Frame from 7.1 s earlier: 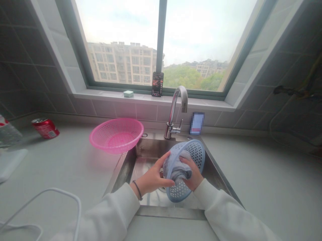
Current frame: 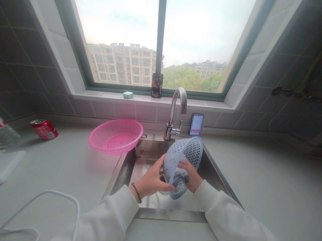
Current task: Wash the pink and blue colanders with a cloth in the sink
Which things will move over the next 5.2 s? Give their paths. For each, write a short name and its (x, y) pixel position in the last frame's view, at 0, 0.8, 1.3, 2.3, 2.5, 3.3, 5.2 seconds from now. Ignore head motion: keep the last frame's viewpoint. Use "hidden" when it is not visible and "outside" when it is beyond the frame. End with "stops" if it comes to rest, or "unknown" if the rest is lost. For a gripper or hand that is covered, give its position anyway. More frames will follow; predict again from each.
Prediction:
gray-blue cloth: (178, 174) (180, 178) (181, 180) (181, 176) (181, 177) (177, 186) (178, 181)

